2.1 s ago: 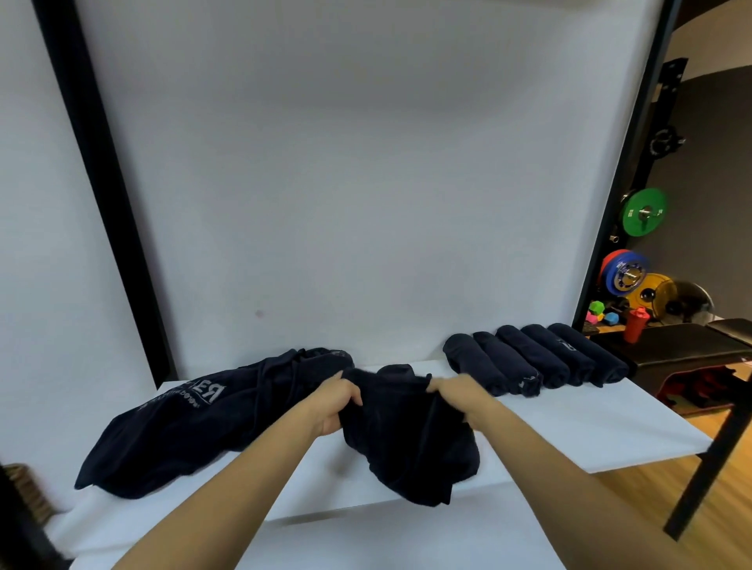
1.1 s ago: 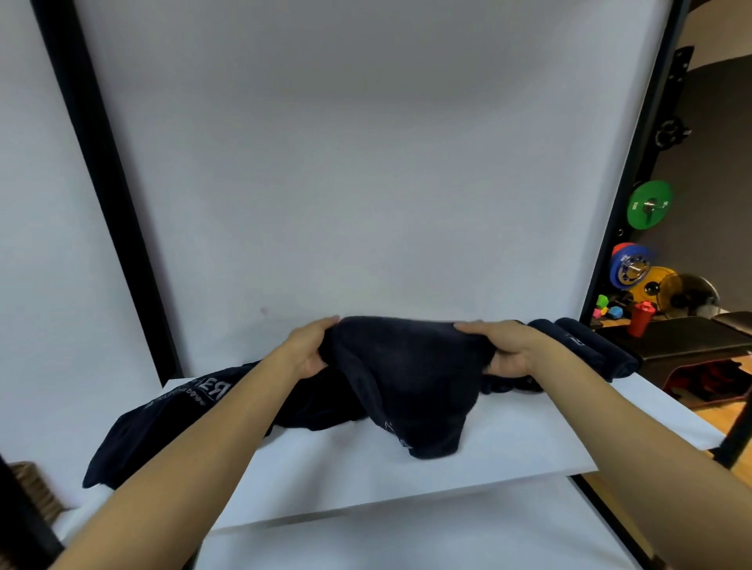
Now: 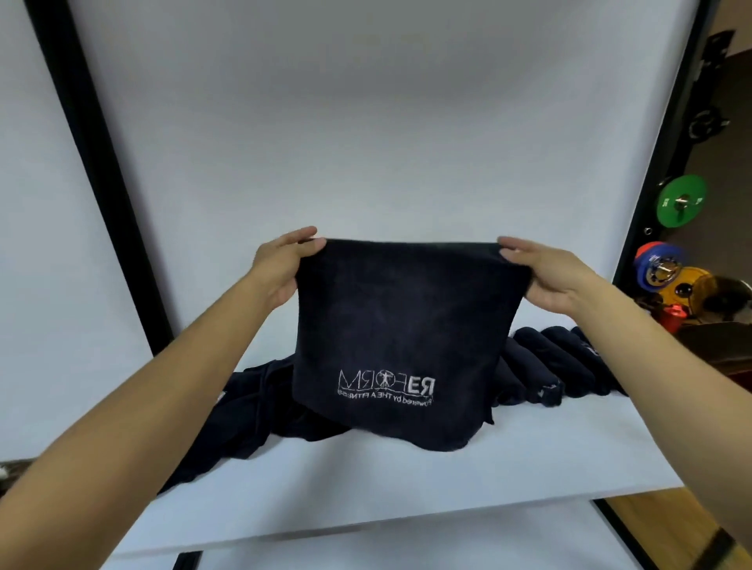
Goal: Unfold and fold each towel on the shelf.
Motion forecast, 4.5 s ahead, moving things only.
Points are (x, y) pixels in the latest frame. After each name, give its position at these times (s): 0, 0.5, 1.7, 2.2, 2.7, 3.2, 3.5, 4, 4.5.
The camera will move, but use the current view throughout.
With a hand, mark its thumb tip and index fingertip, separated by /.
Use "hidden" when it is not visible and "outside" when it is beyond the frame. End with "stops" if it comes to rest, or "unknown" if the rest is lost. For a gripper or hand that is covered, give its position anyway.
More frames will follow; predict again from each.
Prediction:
navy towel with white logo: (402, 335) (417, 362) (423, 441) (431, 459) (428, 423) (434, 436) (441, 445) (450, 429) (443, 443)
left hand: (328, 247)/(328, 246) (334, 276)/(333, 279) (330, 493)/(308, 495) (332, 444)/(319, 446) (426, 438)/(409, 413) (425, 448)/(409, 430) (431, 460)/(420, 427) (424, 423)/(435, 413) (437, 544)/(433, 480)
right hand: (496, 264)/(485, 256) (498, 288)/(489, 268) (525, 440)/(524, 445) (530, 420)/(529, 422) (474, 412)/(471, 403) (475, 451)/(476, 443) (468, 466)/(471, 443) (465, 467)/(462, 439) (496, 514)/(474, 485)

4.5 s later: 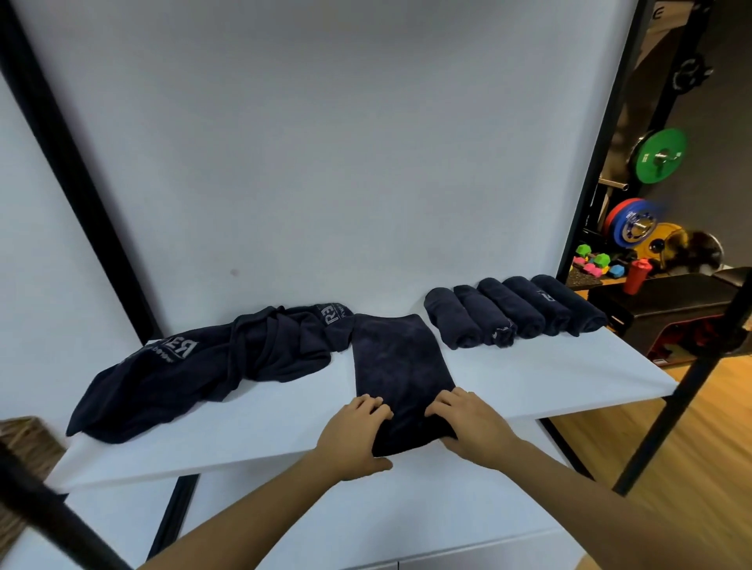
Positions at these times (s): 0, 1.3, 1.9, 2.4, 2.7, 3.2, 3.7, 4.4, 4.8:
navy towel with white logo: (399, 378) (403, 269) (400, 377) (396, 387) (395, 382) (397, 375) (392, 368) (394, 359) (396, 353)
left hand: (391, 460)/(390, 410) (364, 277)/(366, 275) (363, 369)/(351, 387) (395, 409)/(388, 406) (389, 416)/(383, 413) (384, 385)/(382, 379) (382, 372)/(377, 380) (384, 357)/(390, 350) (389, 346)/(388, 330)
right hand: (443, 434)/(425, 412) (447, 271)/(438, 271) (436, 367)/(447, 374) (417, 440)/(419, 411) (425, 404)/(423, 389) (418, 407)/(413, 388) (419, 401)/(414, 374) (413, 373)/(411, 350) (407, 348)/(404, 335)

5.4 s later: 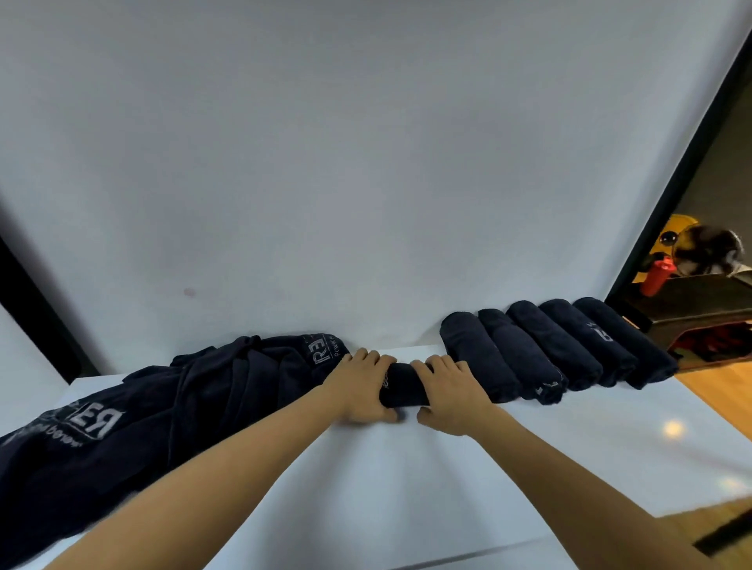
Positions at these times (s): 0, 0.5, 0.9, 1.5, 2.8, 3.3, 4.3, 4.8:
navy towel with white logo: (403, 385) (404, 379) (407, 385) (527, 345) (593, 306) stops
navy towel with white logo: (253, 378) (253, 378) (253, 378) (253, 378) (253, 378) (288, 384) (396, 316) (355, 402)
navy towel with large white lettering: (76, 458) (76, 458) (76, 458) (76, 458) (76, 458) (76, 458) (232, 464) (190, 456)
left hand: (399, 412)/(392, 363) (393, 397)/(385, 366) (389, 400)/(385, 367) (512, 339)/(536, 319) (489, 314)/(486, 283) (283, 410)/(275, 368) (381, 319)/(357, 323) (348, 447)/(333, 363)
right hand: (419, 406)/(416, 365) (414, 387)/(417, 365) (413, 410)/(426, 382) (550, 375)/(567, 352) (526, 338)/(535, 316) (328, 389)/(325, 376) (499, 260)/(498, 259) (382, 436)/(383, 383)

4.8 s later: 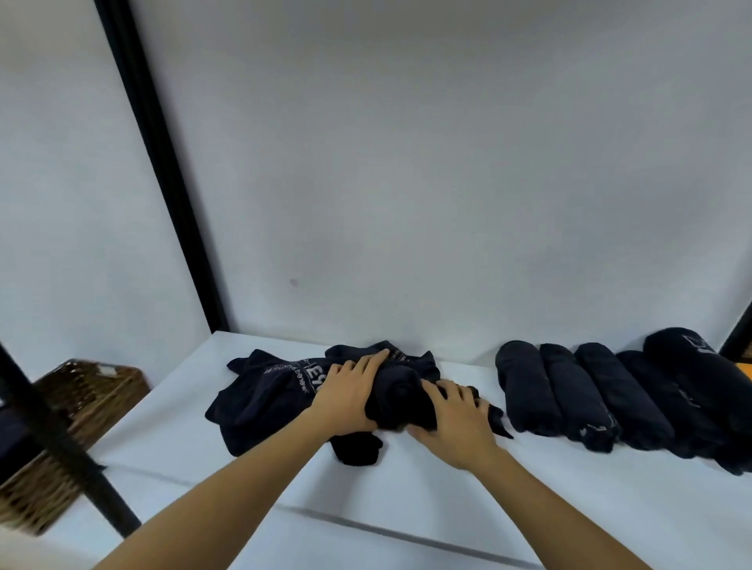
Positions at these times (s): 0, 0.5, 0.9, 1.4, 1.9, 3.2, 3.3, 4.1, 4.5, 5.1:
navy towel with white logo: (399, 397) (333, 372) (355, 325) (352, 253) (395, 395) (422, 421) (418, 419) (416, 427) (423, 423) (428, 342)
navy towel with large white lettering: (268, 397) (200, 380) (196, 372) (242, 373) stops
left hand: (381, 426)/(383, 354) (300, 387)/(304, 340) (321, 355)/(309, 314) (284, 232)/(296, 216) (378, 374)/(366, 366) (395, 414)/(395, 418) (399, 420)/(402, 425) (373, 426)/(369, 448) (356, 369)/(366, 377) (355, 247)/(378, 256)
right hand: (409, 423)/(421, 381) (340, 396)/(347, 372) (370, 295)/(367, 278) (384, 270)/(393, 261) (437, 373)/(439, 360) (447, 414)/(468, 417) (427, 430)/(454, 435) (436, 435)/(456, 427) (469, 382)/(467, 381) (487, 263)/(496, 270)

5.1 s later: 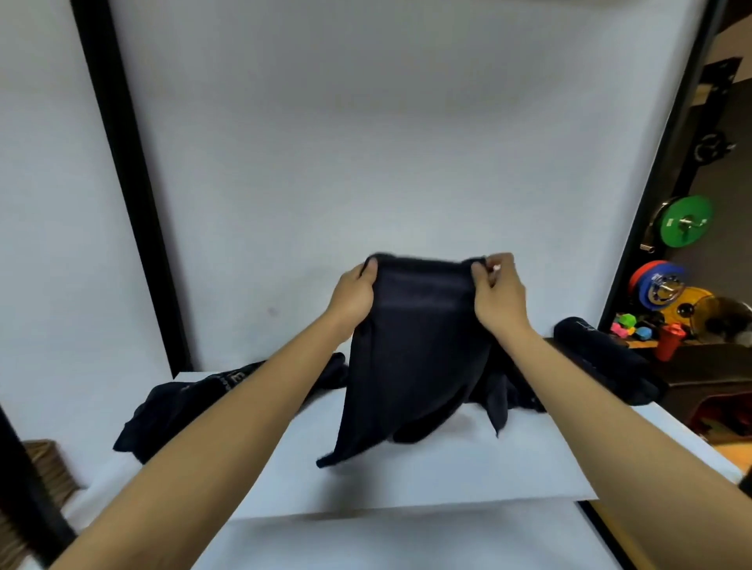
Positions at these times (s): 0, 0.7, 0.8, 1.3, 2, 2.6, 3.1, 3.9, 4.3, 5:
navy towel with white logo: (417, 347) (406, 444) (404, 437) (401, 339) (403, 452) (404, 362) (425, 388) (411, 375) (410, 330) (418, 461)
left hand: (373, 268)/(386, 276) (357, 404)/(358, 421) (349, 380)/(351, 390) (341, 246)/(353, 261) (355, 409)/(351, 411) (331, 262)/(321, 241) (335, 301)/(332, 280) (328, 274)/(321, 280) (318, 318)/(315, 325) (321, 439)/(317, 443)
right hand: (474, 274)/(479, 279) (445, 393)/(448, 402) (463, 370)/(460, 378) (499, 272)/(493, 277) (446, 435)/(440, 426) (506, 272)/(515, 249) (531, 299)/(527, 286) (511, 273)/(503, 273) (510, 307)/(499, 310) (511, 422)/(512, 432)

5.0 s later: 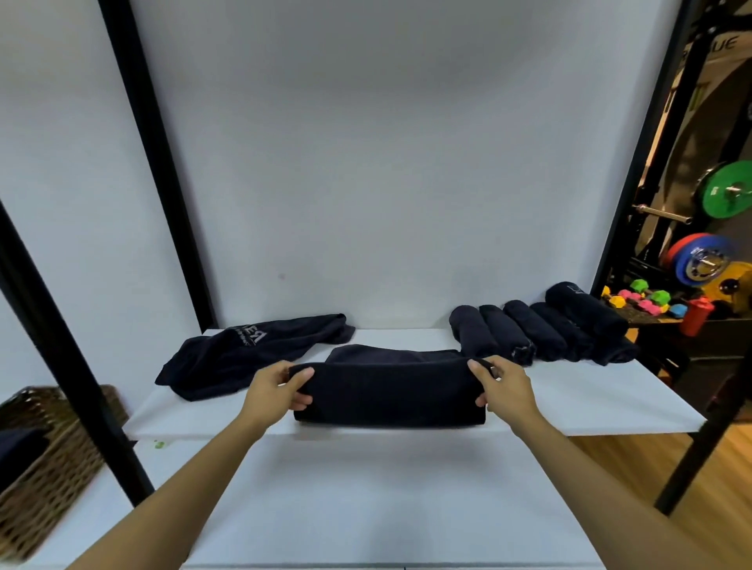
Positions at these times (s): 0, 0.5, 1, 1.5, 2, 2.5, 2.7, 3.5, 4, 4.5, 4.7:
navy towel with white logo: (390, 389) (395, 372) (403, 381) (406, 385) (407, 385) (415, 385) (410, 385) (407, 376) (407, 369) (401, 365) (401, 360)
left hand: (310, 369)/(308, 373) (361, 365)/(347, 356) (377, 365)/(377, 347) (392, 377)/(395, 360) (396, 475)/(401, 400) (384, 398)/(377, 410) (381, 391)/(373, 402) (390, 390)/(387, 395) (403, 392)/(398, 378) (395, 372)/(391, 374) (399, 382)/(399, 357)
right hand: (473, 361)/(474, 369) (428, 354)/(430, 345) (415, 373)/(429, 372) (412, 392)/(416, 379) (451, 446)/(429, 401) (455, 403)/(456, 394) (448, 394)/(458, 374) (427, 389)/(430, 383) (424, 389)/(416, 373) (424, 386)/(417, 370) (418, 371)/(410, 357)

